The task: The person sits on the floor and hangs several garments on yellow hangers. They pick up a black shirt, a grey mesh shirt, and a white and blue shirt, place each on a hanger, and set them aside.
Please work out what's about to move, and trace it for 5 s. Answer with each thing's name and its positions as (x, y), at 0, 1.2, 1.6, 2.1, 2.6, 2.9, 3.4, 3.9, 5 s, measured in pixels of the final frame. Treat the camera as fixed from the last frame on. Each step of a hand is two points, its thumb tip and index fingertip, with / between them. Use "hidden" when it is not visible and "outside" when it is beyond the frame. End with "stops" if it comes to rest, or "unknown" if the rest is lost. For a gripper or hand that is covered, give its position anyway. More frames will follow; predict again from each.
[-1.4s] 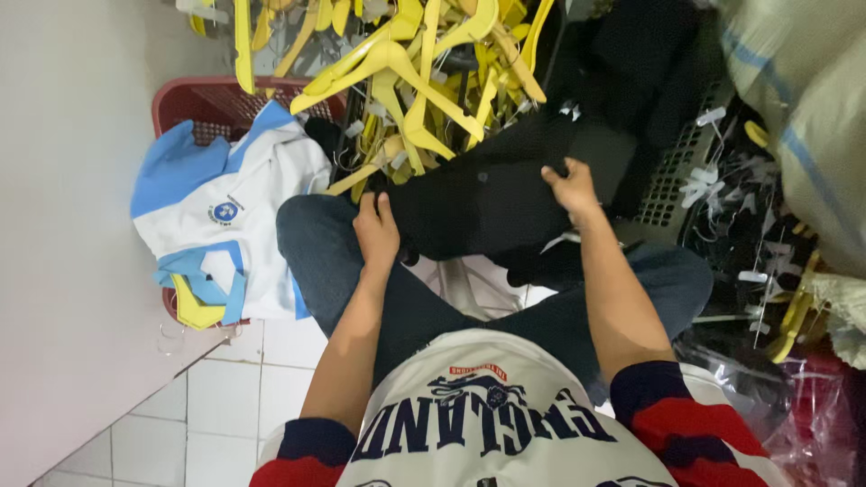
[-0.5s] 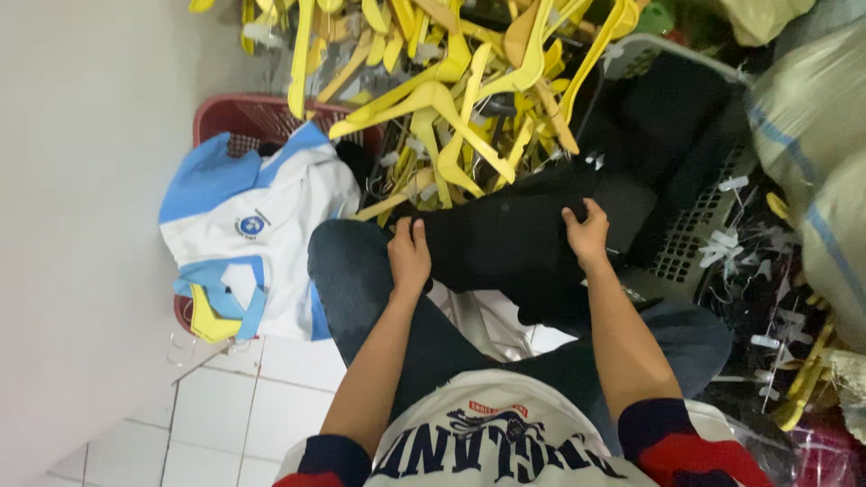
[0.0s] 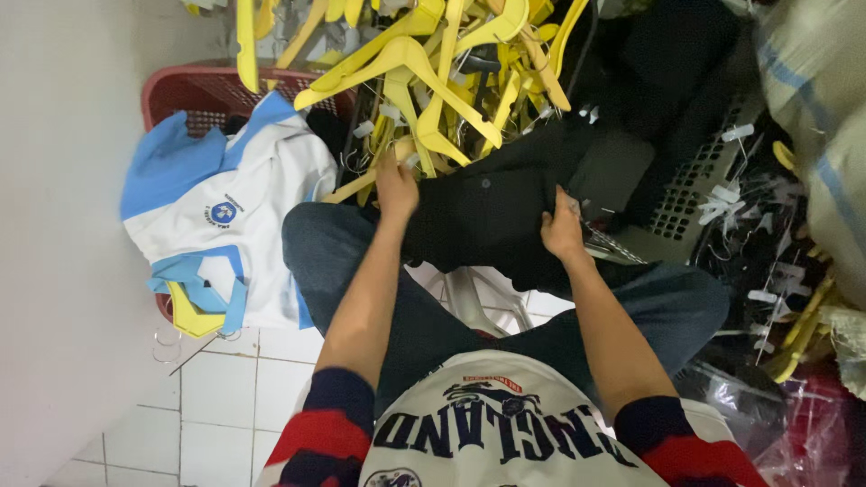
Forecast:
black shorts: (484, 216) (485, 245) (485, 245) (485, 245) (485, 245) (485, 245) (485, 245) (485, 245) (474, 244)
white wire clip hanger: (602, 241) (460, 197) (496, 186) (487, 208) (485, 208) (497, 207) (492, 210) (506, 195) (536, 240)
left hand: (406, 165)/(397, 150) (420, 187)/(432, 176) (378, 205)/(396, 177) (387, 202)/(404, 205) (382, 203)/(398, 191) (387, 200)/(398, 195) (396, 193)/(402, 175) (435, 190)/(437, 161) (443, 210)/(439, 197)
right hand: (546, 213)/(561, 181) (583, 193)/(542, 195) (595, 201)/(566, 210) (599, 202)/(573, 211) (606, 195)/(572, 212) (621, 201)/(589, 207) (600, 211)/(604, 194) (442, 184)/(446, 183) (481, 212)/(495, 200)

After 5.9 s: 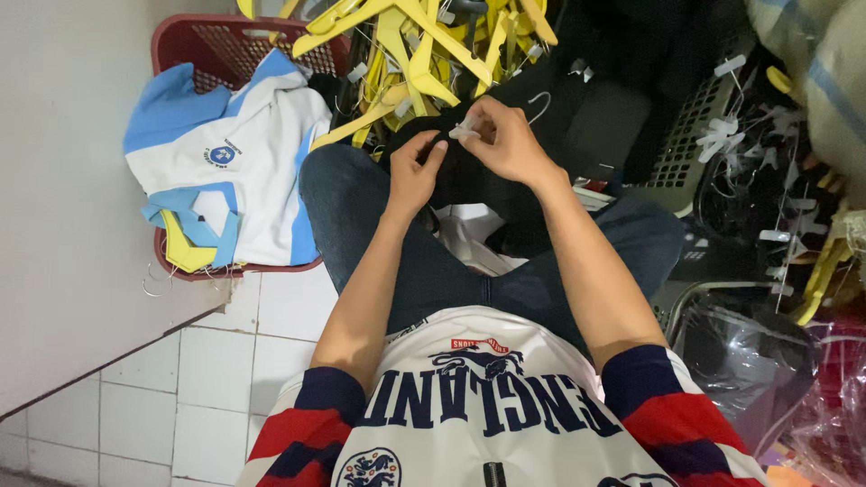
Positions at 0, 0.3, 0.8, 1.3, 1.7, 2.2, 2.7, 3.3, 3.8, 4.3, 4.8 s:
black shorts: (470, 176) (473, 179) (508, 192) (611, 238) (686, 295) (821, 284) outside outside outside (862, 254) outside
white wire clip hanger: (517, 146) (512, 139) (556, 151) (695, 215) (837, 320) outside outside outside outside outside outside
left hand: (443, 144)/(441, 136) (442, 146)/(438, 137) (467, 140)/(462, 127) (607, 168)/(608, 155) (775, 248)/(782, 234) outside outside outside outside outside outside
right hand: (463, 138)/(470, 125) (462, 139)/(464, 123) (503, 144)/(507, 125) (647, 202)/(657, 179) (811, 287)/(822, 272) outside outside outside outside (753, 270)/(773, 257) (792, 314)/(794, 312)

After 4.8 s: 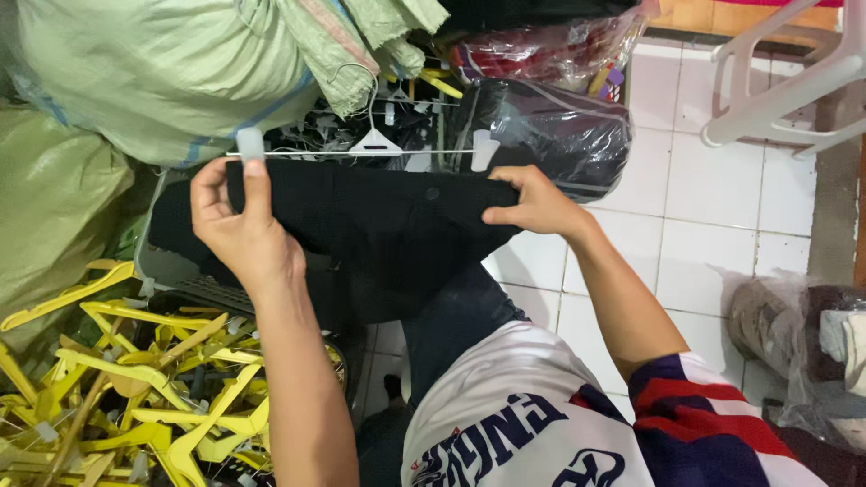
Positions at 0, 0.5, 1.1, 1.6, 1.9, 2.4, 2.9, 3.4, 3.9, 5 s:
black shorts: (386, 230) (379, 225) (386, 234) (394, 240) (400, 238) (401, 244) (399, 241) (378, 269) (377, 264) (422, 284)
white wire clip hanger: (374, 147) (357, 144) (385, 159) (383, 166) (404, 166) (413, 173) (416, 167) (392, 205) (391, 198) (364, 210)
left hand: (256, 163)/(231, 164) (234, 163)/(215, 165) (268, 177)/(249, 177) (269, 180)/(248, 180) (285, 183)/(260, 178) (283, 184)/(274, 179) (287, 176)/(263, 161) (502, 198)/(492, 169) (510, 200)/(498, 171) (470, 201)/(461, 170)
right hand: (485, 212)/(487, 199) (515, 169)/(508, 163) (499, 193)/(505, 181) (507, 194)/(508, 177) (516, 186)/(512, 170) (530, 178)/(522, 176) (535, 174)/(525, 172) (509, 176)/(505, 172) (504, 182)/(503, 186) (493, 225)/(502, 210)

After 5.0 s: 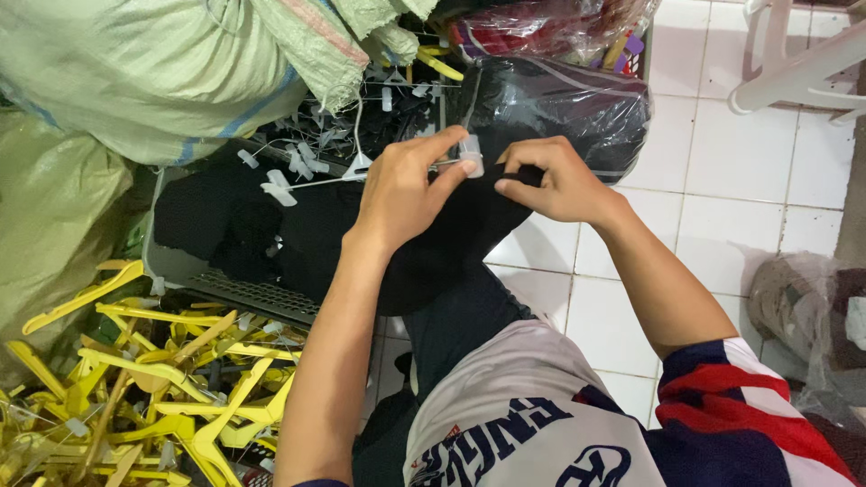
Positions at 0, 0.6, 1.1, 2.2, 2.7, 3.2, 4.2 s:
black shorts: (419, 250) (402, 253) (267, 307) outside outside outside outside
white wire clip hanger: (360, 170) (325, 189) (117, 354) outside outside outside outside
left hand: (472, 164)/(464, 130) (439, 173)/(427, 137) (210, 261)/(177, 230) outside (165, 483)/(167, 473) (172, 467)/(172, 458) outside
right hand: (496, 191)/(506, 175) (464, 188)/(460, 172) (267, 239)/(255, 234) (194, 460)/(192, 454) (213, 457)/(206, 446) (213, 436)/(207, 431) (174, 401)/(169, 389)

